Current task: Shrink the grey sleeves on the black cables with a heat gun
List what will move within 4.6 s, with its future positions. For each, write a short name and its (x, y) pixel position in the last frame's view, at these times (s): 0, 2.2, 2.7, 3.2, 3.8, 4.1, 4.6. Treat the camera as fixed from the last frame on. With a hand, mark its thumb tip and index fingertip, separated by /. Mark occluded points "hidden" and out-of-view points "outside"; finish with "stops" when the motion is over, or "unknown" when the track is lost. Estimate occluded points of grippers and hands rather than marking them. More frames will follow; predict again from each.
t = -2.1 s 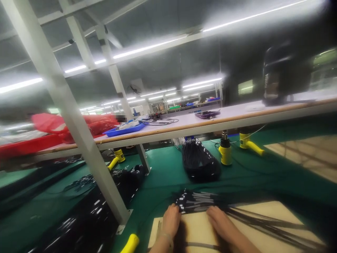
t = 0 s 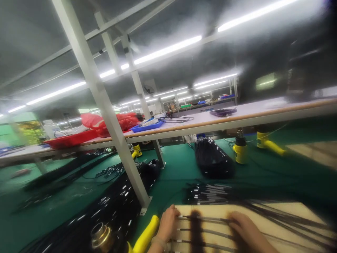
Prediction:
black cable with grey sleeve: hidden hidden hidden hidden (207, 202) (207, 204) (206, 212)
right hand: (233, 224)/(231, 225) (240, 213)/(236, 211) (244, 206)/(238, 204) (234, 199)/(229, 200) (227, 208)/(221, 206) (227, 206)/(223, 206) (233, 215)/(231, 218)

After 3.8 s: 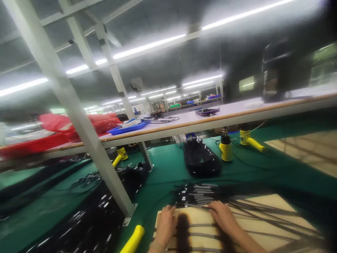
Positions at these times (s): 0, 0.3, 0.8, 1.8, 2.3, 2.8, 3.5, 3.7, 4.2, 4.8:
black cable with grey sleeve: (194, 206) (193, 209) (193, 217) (190, 219) (192, 220) (193, 221) (190, 224) (189, 226) (190, 226) (189, 229)
left hand: (171, 218)/(176, 208) (171, 214)/(175, 206) (166, 219)/(170, 222) (160, 222)/(165, 224) unknown
right hand: (213, 211)/(208, 208) (213, 209)/(210, 209) (219, 218)/(218, 220) (214, 218)/(211, 220) (221, 220)/(220, 222) (219, 218)/(219, 219) (211, 223)/(209, 223) (212, 224)/(210, 225) (211, 225)/(210, 225) (212, 232)/(212, 234)

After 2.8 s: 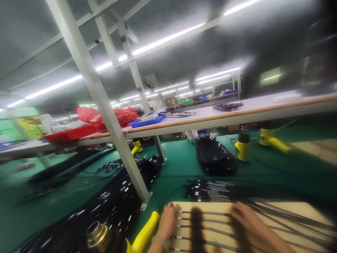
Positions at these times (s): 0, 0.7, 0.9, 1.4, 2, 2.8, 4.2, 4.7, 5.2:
black cable with grey sleeve: (206, 213) (203, 215) (202, 216) (203, 217) stops
left hand: (173, 216)/(180, 210) (167, 215)/(168, 211) (168, 216)/(170, 211) (168, 217)/(168, 213) (168, 216)/(169, 213) (169, 223)/(166, 219) (169, 243)/(165, 235) (168, 247)/(163, 236) (169, 251)/(164, 239)
right hand: (234, 214)/(233, 215) (225, 218)/(222, 217) (225, 219)/(224, 219) (224, 219)/(224, 220) (226, 226)/(226, 228) (224, 233)/(225, 235) (220, 252)/outside outside outside

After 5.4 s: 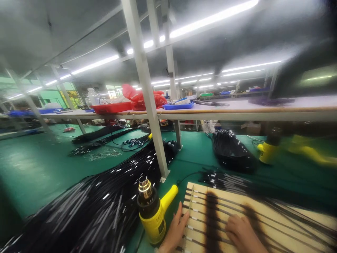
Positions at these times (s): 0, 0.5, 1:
left hand: (187, 212)/(180, 203) (185, 222)/(178, 210) (184, 224)/(178, 211)
right hand: (227, 231)/(229, 239) (225, 239)/(228, 245) (229, 246)/(228, 249)

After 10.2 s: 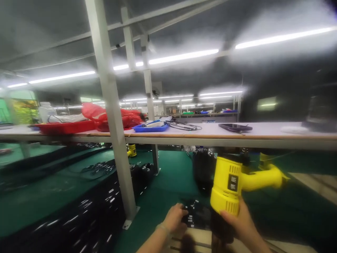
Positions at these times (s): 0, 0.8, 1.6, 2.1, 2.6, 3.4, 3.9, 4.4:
yellow heat gun: (229, 191) (220, 185) (206, 195) (205, 197) (203, 198) (201, 200) (201, 202) (199, 202)
left hand: (188, 227)/(189, 219) (191, 211)/(193, 206) (159, 245)/(161, 233) stops
right hand: (221, 208)/(227, 194) (209, 203)/(218, 190) (193, 214)/(195, 205) (192, 218)/(194, 208) (190, 220)/(194, 209) (189, 222)/(190, 212) (188, 224)/(189, 213) (186, 225)/(187, 214)

